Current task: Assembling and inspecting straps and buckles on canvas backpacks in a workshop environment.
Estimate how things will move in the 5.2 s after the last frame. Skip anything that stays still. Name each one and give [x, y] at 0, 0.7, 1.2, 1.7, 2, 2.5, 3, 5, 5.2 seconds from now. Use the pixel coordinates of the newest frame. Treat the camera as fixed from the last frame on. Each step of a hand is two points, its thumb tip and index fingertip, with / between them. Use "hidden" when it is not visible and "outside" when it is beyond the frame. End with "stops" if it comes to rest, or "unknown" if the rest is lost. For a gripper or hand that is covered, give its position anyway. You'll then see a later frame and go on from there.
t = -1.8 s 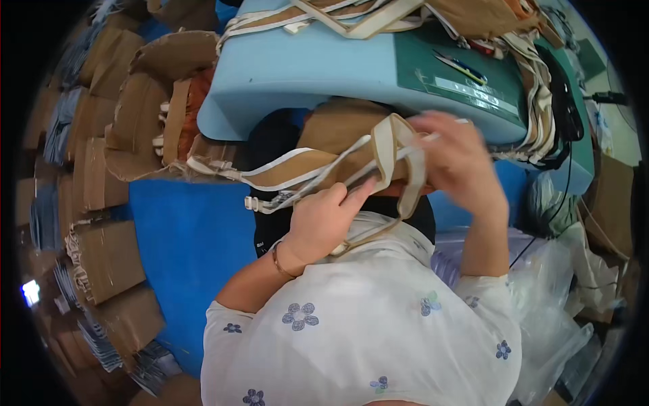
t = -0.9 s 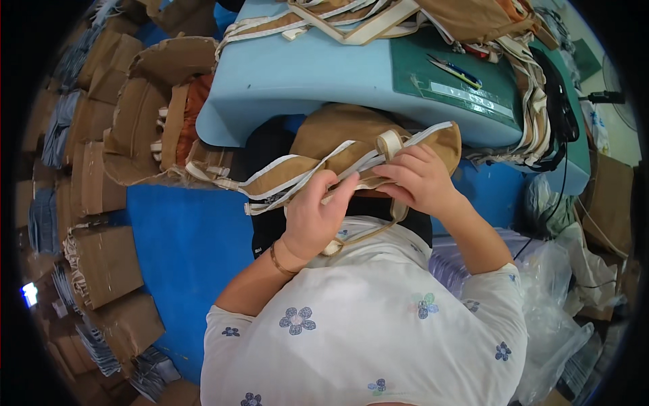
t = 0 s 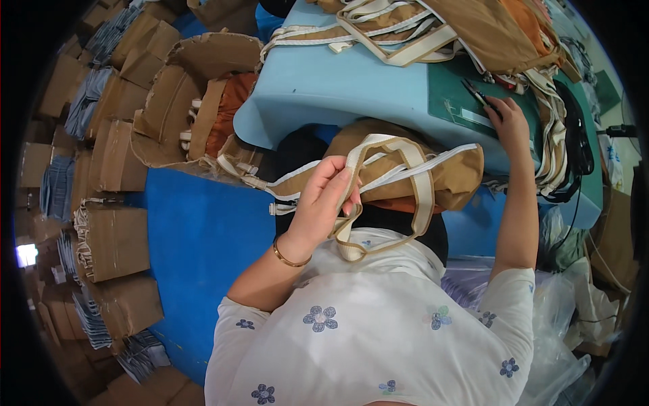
tan and orange canvas backpack: [390, 171] [400, 159] [395, 156] [394, 156] [397, 161] [401, 164] [400, 161] [387, 167] [389, 167]
blue-handled thread snips: [482, 98] [395, 163] [395, 165] [392, 164] [372, 165] [371, 163] [382, 185] [369, 205] [384, 203]
left hand: [342, 171]/[354, 167] [350, 187]/[356, 175] [343, 190]/[337, 166] [337, 190]/[331, 164] [334, 187]/[330, 162] [310, 186]/[323, 160] [326, 188]/[325, 160] [334, 204]/[330, 200] [334, 203]/[330, 199]
right hand: [487, 109]/[489, 100] [363, 187]/[376, 173] [366, 188]/[379, 175] [363, 188]/[376, 175] [347, 191]/[354, 177] [342, 188]/[350, 174] [349, 190]/[363, 187] [375, 212]/[377, 191] [389, 204]/[393, 181]

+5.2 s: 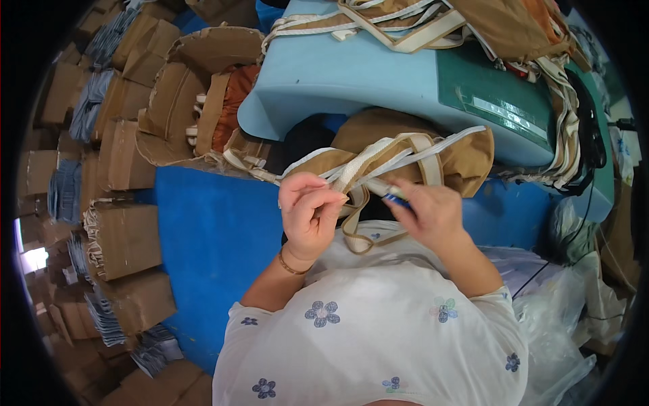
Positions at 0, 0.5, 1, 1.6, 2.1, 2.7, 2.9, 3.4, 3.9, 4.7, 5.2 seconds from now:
tan and orange canvas backpack: [396, 159] [386, 164] [368, 164] [379, 168] [395, 163] [392, 160] [387, 161] [377, 161] [368, 168] [356, 205] [346, 190]
blue-handled thread snips: [390, 197] [495, 89] [499, 94] stops
left hand: [339, 198]/[335, 195] [306, 183]/[305, 179] [248, 193]/[239, 179] [332, 195]/[327, 184] [363, 237]/[371, 221] [331, 225]/[332, 230] [331, 221]/[327, 223] [361, 251]/[365, 244] [286, 180]/[263, 169] [347, 268]/[345, 227] [345, 253]/[360, 237]
right hand: [396, 198]/[399, 174] [483, 91]/[488, 64] [366, 145]/[367, 145] [411, 196]/[410, 182] [415, 228]/[409, 215] [424, 194]/[436, 203] [424, 193]/[436, 203] [404, 234]/[396, 224] [456, 259]/[460, 251] [595, 172]/[582, 172] [388, 142]/[368, 106]

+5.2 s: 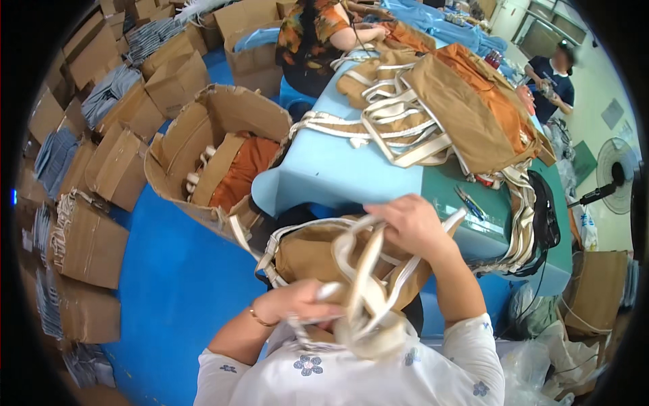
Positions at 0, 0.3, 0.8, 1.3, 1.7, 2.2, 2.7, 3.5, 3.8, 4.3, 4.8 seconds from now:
tan and orange canvas backpack: [345, 266] [341, 258] [418, 250] [412, 254] [327, 236] [334, 237] [340, 252] [342, 256] [359, 261] [346, 261] [355, 255]
left hand: [337, 315]/[349, 305] [347, 293]/[366, 280] [313, 270]/[308, 246] [290, 265]/[290, 205] [245, 203]/[233, 164] [258, 149]/[272, 152] [279, 178]/[288, 173] [274, 188]/[275, 170] [307, 290]/[335, 289] [315, 263]/[311, 259] [311, 238]/[314, 229]
right hand: [381, 234]/[373, 205] [372, 296]/[352, 267] [516, 256]/[507, 227] [487, 272]/[483, 247] [431, 239]/[432, 227] [413, 263]/[410, 256] [436, 253]/[442, 243] [381, 266]/[392, 262] [397, 264]/[412, 239] [371, 264]/[365, 255] [371, 261]/[376, 248]

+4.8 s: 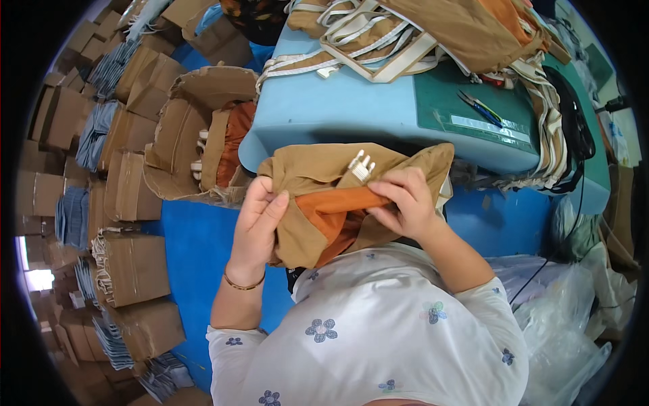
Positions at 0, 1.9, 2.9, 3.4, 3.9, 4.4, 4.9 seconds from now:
tan and orange canvas backpack: [345, 201] [248, 252] [129, 226] [133, 214] [122, 198] [137, 261] [159, 279]
left hand: [287, 196]/[288, 185] [113, 244]/[116, 244] [34, 198]/[38, 190] unknown
right hand: [373, 202]/[369, 188] [387, 246]/[380, 226] [369, 221]/[372, 217] [289, 204]/[281, 180] [374, 186]/[380, 181] [403, 194]/[404, 190] [410, 201]/[407, 192]

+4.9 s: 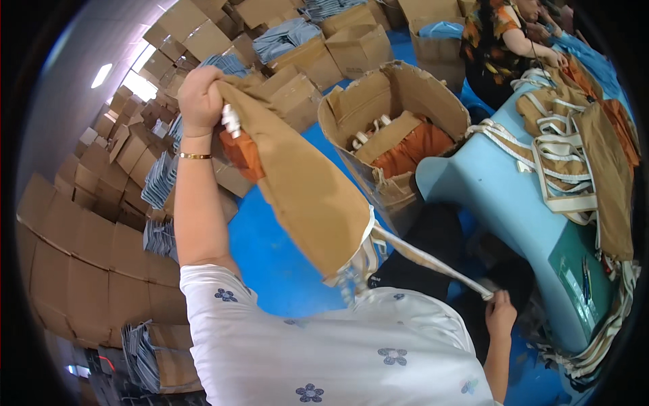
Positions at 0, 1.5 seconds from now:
tan and orange canvas backpack: [299, 188] [440, 290]
left hand: [208, 80]/[216, 76] [429, 255]/[454, 234]
right hand: [491, 303]/[495, 295] [522, 225]/[517, 194]

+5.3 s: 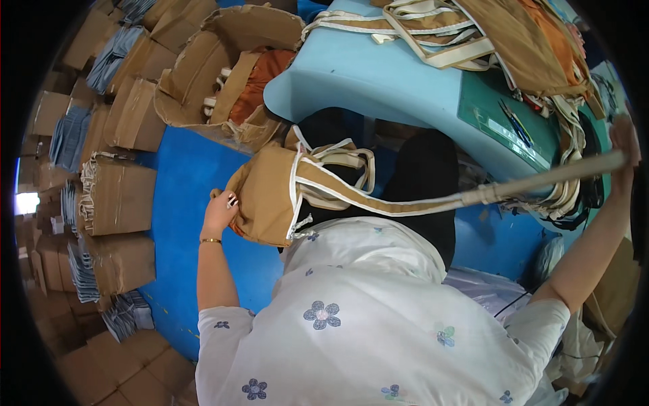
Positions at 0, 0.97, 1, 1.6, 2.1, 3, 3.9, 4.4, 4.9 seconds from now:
tan and orange canvas backpack: [272, 195] [292, 188] [292, 188] [294, 191] [298, 193] [291, 211] [285, 191] [297, 184] [295, 185]
left hand: [236, 205]/[234, 197] [317, 223]/[310, 216] [317, 223]/[311, 216] [326, 235]/[320, 187] [310, 252]/[311, 209] [321, 187]/[326, 168] [344, 204]/[339, 166] [367, 201]/[388, 184] [399, 198]/[410, 186]

